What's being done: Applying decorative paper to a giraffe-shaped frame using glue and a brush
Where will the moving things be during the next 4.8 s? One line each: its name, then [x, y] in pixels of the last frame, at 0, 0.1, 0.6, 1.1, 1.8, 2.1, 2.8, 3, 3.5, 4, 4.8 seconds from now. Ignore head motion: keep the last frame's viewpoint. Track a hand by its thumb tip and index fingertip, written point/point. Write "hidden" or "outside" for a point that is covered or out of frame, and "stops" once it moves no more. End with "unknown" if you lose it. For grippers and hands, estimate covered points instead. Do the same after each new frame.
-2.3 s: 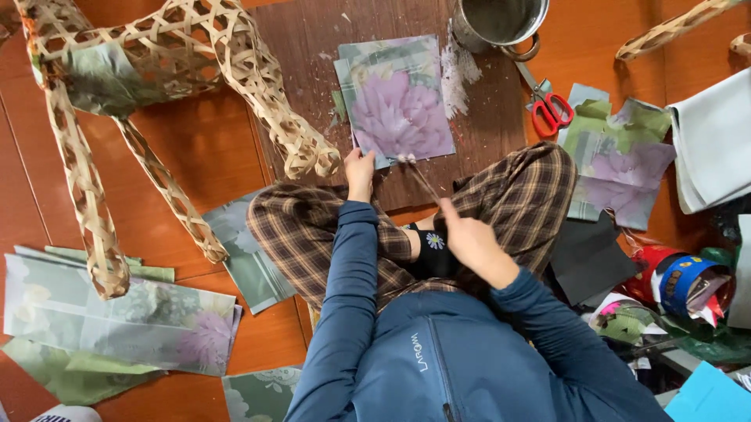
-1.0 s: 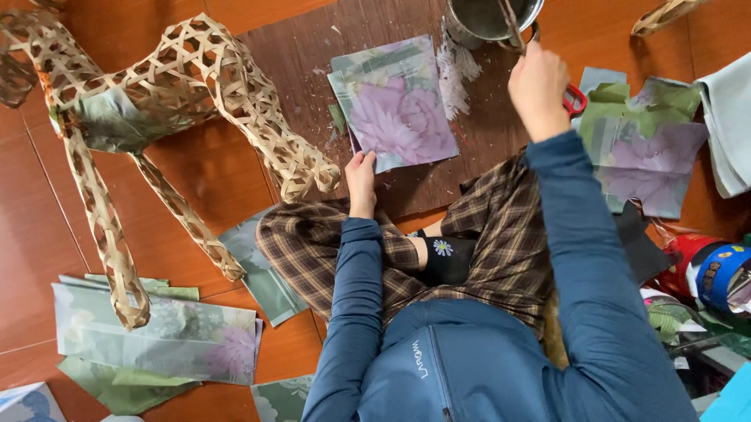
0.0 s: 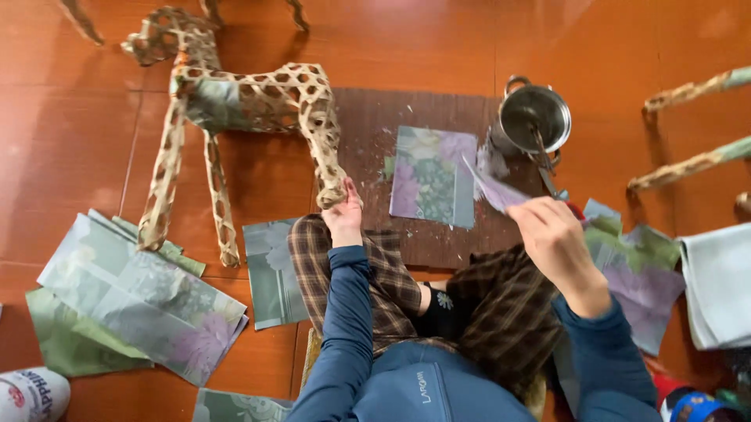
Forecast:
woven bamboo giraffe frame: [261, 101] [262, 103] [331, 122] [342, 127] [342, 132] [338, 130] [341, 125] [338, 130] [344, 130] [340, 131] [333, 132]
paper sheet with large purple flower: [498, 191] [497, 206] [479, 249] [443, 189] [426, 180] [426, 167] [418, 141] [416, 150] [425, 167] [425, 178] [421, 183]
left hand: [322, 196]/[333, 181] [304, 191]/[319, 172] [399, 184]/[385, 162] [413, 157]/[407, 142] [394, 147]/[399, 155] [394, 144]/[399, 153] [415, 168]/[403, 153] [423, 163]/[401, 151] [431, 161]/[399, 148] [425, 162]/[396, 150] [424, 169]/[415, 165]
right hand: [517, 211]/[508, 212] [522, 222]/[512, 224] [475, 230]/[466, 237] [419, 125]/[417, 128] [421, 110]/[422, 89] [393, 161]/[412, 127] [405, 149]/[439, 126] [428, 142]/[437, 142] [440, 178]/[440, 183] [459, 210]/[424, 219] [444, 168]/[447, 168]

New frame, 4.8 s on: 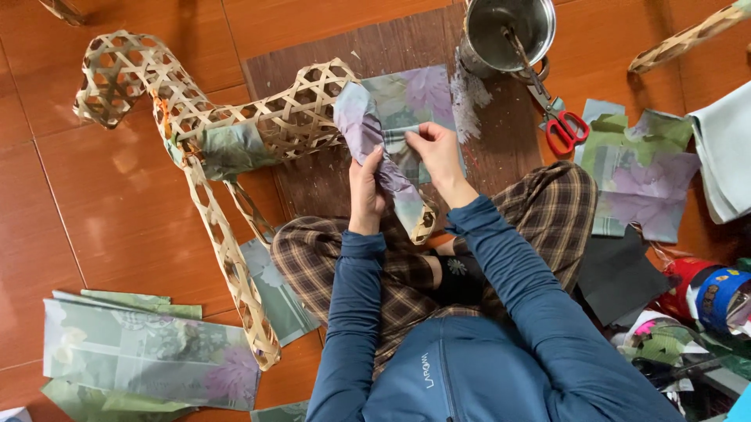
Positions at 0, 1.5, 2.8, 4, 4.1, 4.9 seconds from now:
woven bamboo giraffe frame: [264, 131] [222, 129] stops
wooden glue brush: [526, 63] [519, 53] [431, 157] [540, 47] [543, 42] [483, 142]
paper sheet with large purple flower: [381, 158] [326, 158] stops
green and purple floral paper sheet: [415, 115] [415, 115] [415, 115] [415, 115] [415, 115] [438, 137]
left hand: [379, 144]/[369, 139] [324, 158]/[314, 148] [331, 156]/[313, 142] [409, 176]/[392, 153] [406, 179]/[382, 162] [392, 172]/[384, 168]
right hand: [401, 137]/[405, 136] [497, 74]/[495, 77] [489, 185]/[476, 175] [543, 69]/[545, 60] [542, 72]/[544, 50] [494, 167]/[479, 145]

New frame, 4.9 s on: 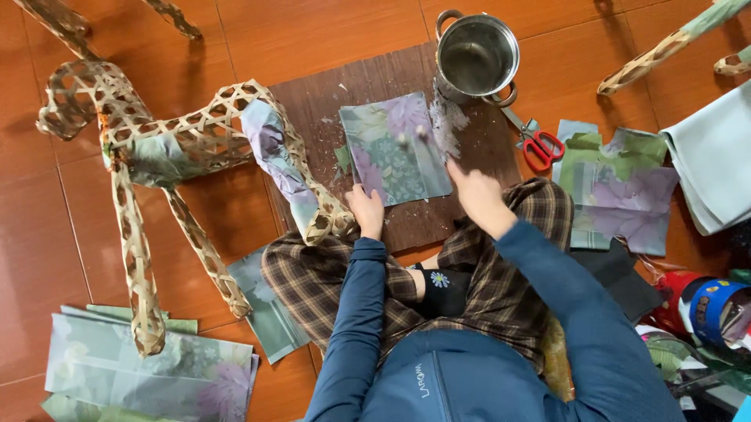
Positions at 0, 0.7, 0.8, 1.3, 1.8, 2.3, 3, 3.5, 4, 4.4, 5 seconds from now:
woven bamboo giraffe frame: [194, 144] [194, 144] [194, 144] [194, 144] [194, 144] [194, 144] [194, 144] [189, 145] [197, 102] [235, 95] [239, 96]
wooden glue brush: [440, 152] [438, 215] [449, 200] [406, 210] [362, 154] [468, 76] [481, 81] stops
green and purple floral paper sheet: [395, 150] [397, 147] [400, 147] [398, 148] [399, 148] [398, 150] [391, 146] [461, 158] [433, 234] [420, 234] [272, 185]
left hand: [372, 189]/[364, 185] [373, 183]/[372, 176] [374, 184]/[373, 176] [374, 186]/[373, 179] [374, 190]/[375, 189] [375, 190]/[368, 187] [394, 186]/[391, 188] [131, 256]/[159, 265] [189, 93]/[213, 88] [330, 191]/[324, 181] [219, 193]/[186, 174]
right hand: [463, 177]/[448, 158] [458, 245]/[453, 226] [466, 236]/[463, 218] [439, 244]/[428, 219] [386, 178]/[381, 162] [481, 120]/[481, 112] [420, 177]/[406, 170] [493, 185]/[490, 182] [479, 241]/[456, 240] [362, 177]/[342, 184] [205, 143]/[217, 134]

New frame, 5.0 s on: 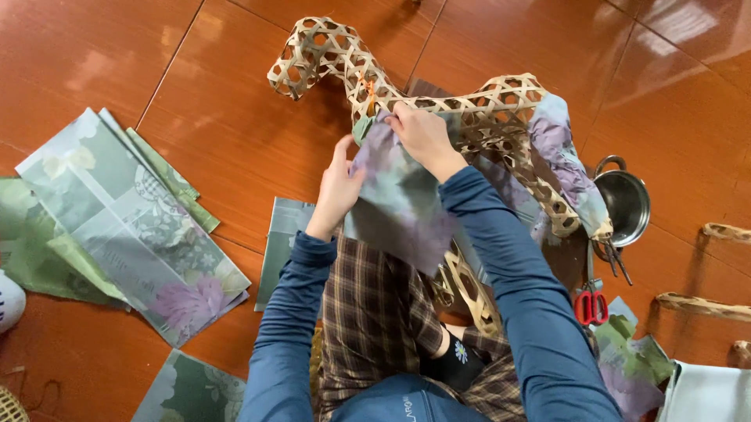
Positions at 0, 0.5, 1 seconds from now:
woven bamboo giraffe frame: [464, 120] [464, 120] [467, 134]
green and purple floral paper sheet: [401, 197] [406, 206] [400, 213]
left hand: [366, 173]/[355, 134] [399, 157]/[395, 126] [404, 163]/[385, 137]
right hand: [388, 121]/[401, 121] [390, 141]/[395, 124] [390, 187]/[401, 167]

